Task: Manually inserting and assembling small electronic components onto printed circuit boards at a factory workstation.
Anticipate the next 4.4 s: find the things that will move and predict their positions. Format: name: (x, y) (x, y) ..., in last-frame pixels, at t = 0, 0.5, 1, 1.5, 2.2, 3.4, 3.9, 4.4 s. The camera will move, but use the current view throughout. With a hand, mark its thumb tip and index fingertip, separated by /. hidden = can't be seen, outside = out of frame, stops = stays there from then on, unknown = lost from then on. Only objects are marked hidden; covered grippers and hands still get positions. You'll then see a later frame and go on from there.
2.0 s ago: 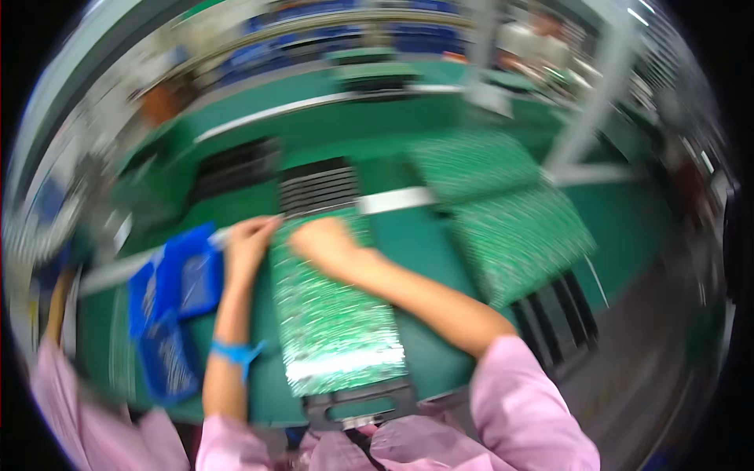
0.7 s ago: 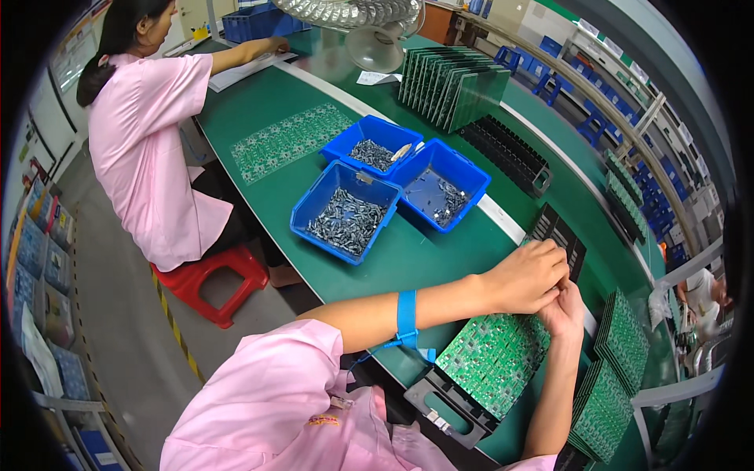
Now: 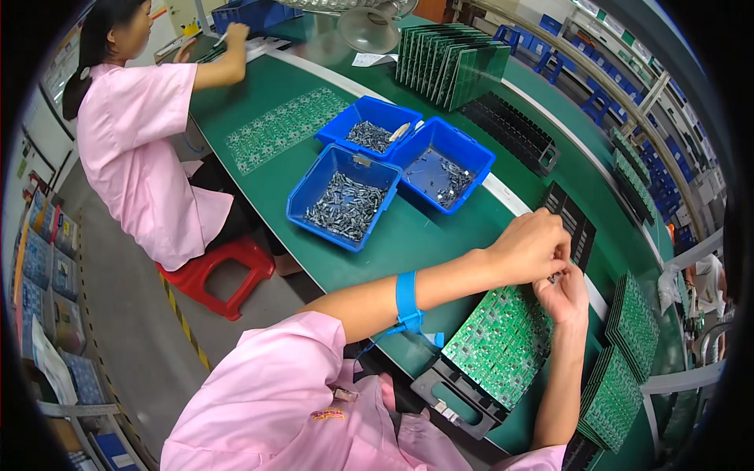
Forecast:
left hand: (551, 261)/(554, 255) (559, 226)/(559, 219) (558, 220)/(561, 213) (562, 218)/(565, 212) (526, 215)/(527, 214) stops
right hand: (553, 247)/(550, 239) (577, 228)/(566, 232) (571, 221)/(566, 220) (574, 225)/(563, 227) (542, 247)/(550, 258) stops

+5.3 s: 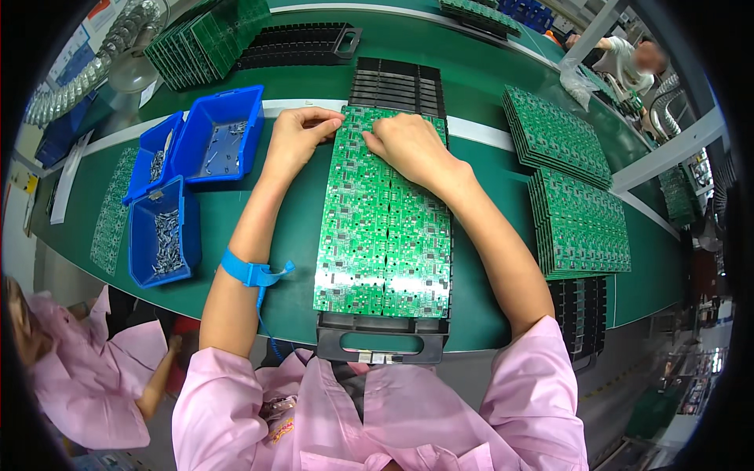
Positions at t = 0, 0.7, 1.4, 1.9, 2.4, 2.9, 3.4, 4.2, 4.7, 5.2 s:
left hand: (337, 127)/(342, 119) (370, 111)/(372, 101) (417, 141)/(418, 135) (391, 142)/(395, 132) (317, 139)/(313, 127) (351, 142)/(352, 140) (354, 123)/(363, 121) (310, 118)/(315, 121) (325, 133)/(327, 133) (329, 137)/(331, 137)
right hand: (371, 139)/(393, 142) (374, 110)/(380, 121) (430, 120)/(426, 112) (415, 128)/(409, 121) (338, 130)/(323, 133) (375, 126)/(371, 142) (369, 116)/(361, 134) (363, 148)/(388, 155) (363, 147)/(387, 153) (362, 143)/(386, 148)

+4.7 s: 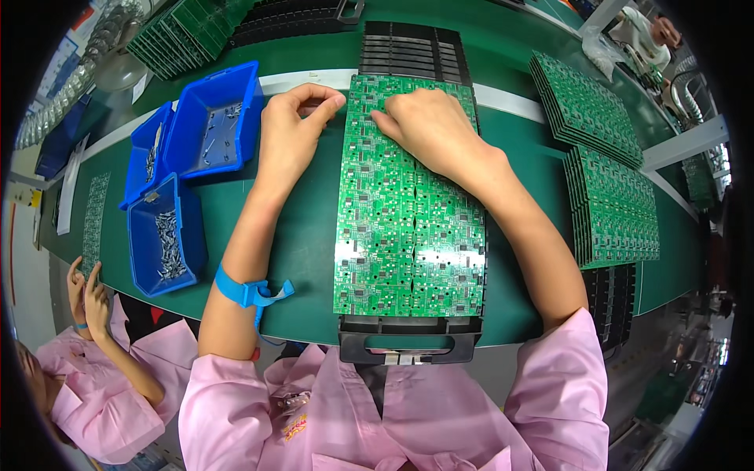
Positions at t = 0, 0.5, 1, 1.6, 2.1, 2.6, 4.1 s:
left hand: (338, 105)/(340, 104) (343, 108)/(346, 108) (341, 108)/(344, 109) (312, 133)/(314, 132) (354, 138)/(349, 135) (381, 137)/(378, 139) (340, 113)/(337, 115)
right hand: (384, 119)/(412, 124) (383, 114)/(411, 119) (383, 115)/(410, 120) (356, 130)/(390, 135) unknown

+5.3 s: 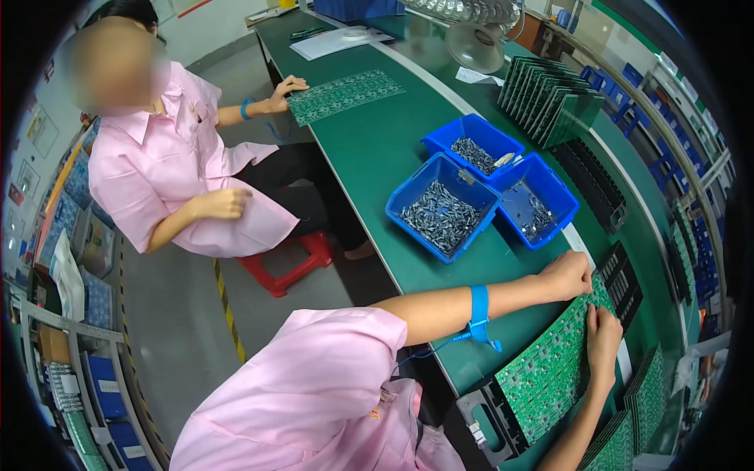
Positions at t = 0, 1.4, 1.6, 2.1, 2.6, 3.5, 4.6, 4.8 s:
handful of small capacitors: hidden (597, 305) (600, 303) (590, 287) (604, 299) hidden hidden hidden
left hand: (582, 289)/(582, 289) (597, 299)/(606, 296) (597, 300)/(606, 298) (610, 319)/(615, 317) (618, 276)/(619, 275) (617, 269)/(617, 264) (619, 342)/(618, 338) (597, 282)/(597, 280)
right hand: (593, 310)/(596, 326) (609, 289)/(600, 280) (610, 287)/(601, 276) (603, 282)/(603, 277) (611, 296)/(607, 298) (614, 269)/(612, 272) (620, 323)/(612, 330) (606, 296)/(599, 313)

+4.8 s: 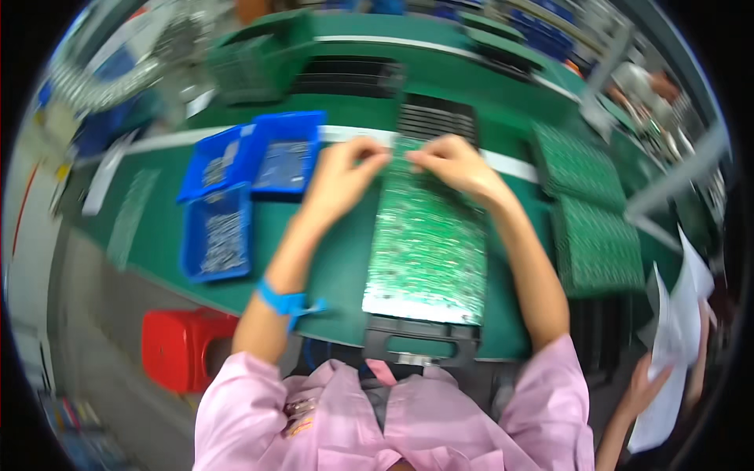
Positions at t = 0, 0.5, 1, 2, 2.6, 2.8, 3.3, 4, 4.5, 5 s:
left hand: (385, 164)/(387, 161) (371, 175)/(373, 174) (371, 176)/(372, 176) (371, 176)/(369, 172) (379, 170)/(379, 170) (379, 172)/(379, 170) (377, 172)/(377, 169) (391, 159)/(390, 157) (398, 153)/(399, 142) (437, 178)/(444, 167)
right hand: (413, 161)/(425, 181) (408, 174)/(424, 178) (407, 174)/(424, 178) (408, 176)/(425, 178) (409, 177)/(424, 177) (409, 175)/(423, 177) (410, 172)/(423, 173) (414, 173)/(422, 172) (420, 148)/(421, 161) (411, 133)/(404, 148)

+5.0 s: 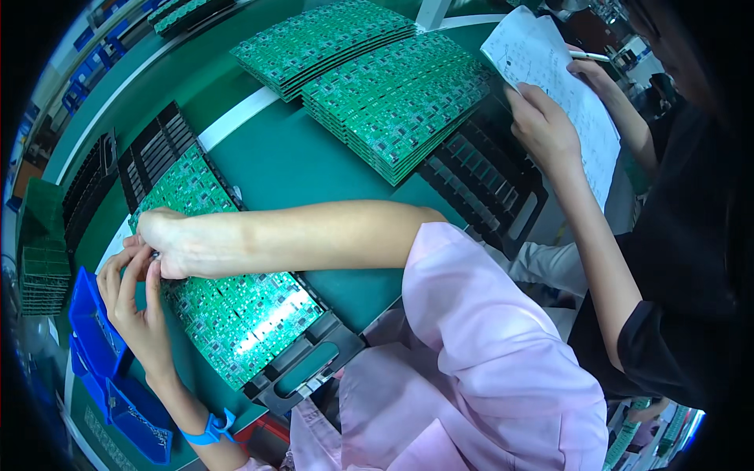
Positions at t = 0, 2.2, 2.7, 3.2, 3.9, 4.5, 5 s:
handful of small capacitors: (155, 256) hidden hidden hidden hidden (95, 311) hidden
small capacitor: hidden hidden hidden hidden (82, 340) (100, 342) hidden
left hand: (159, 262)/(153, 245) (100, 244)/(95, 227) (486, 83)/(510, 59) (311, 77)/(323, 41) (99, 347)/(66, 342) (106, 345)/(94, 349) (137, 312)/(138, 310)

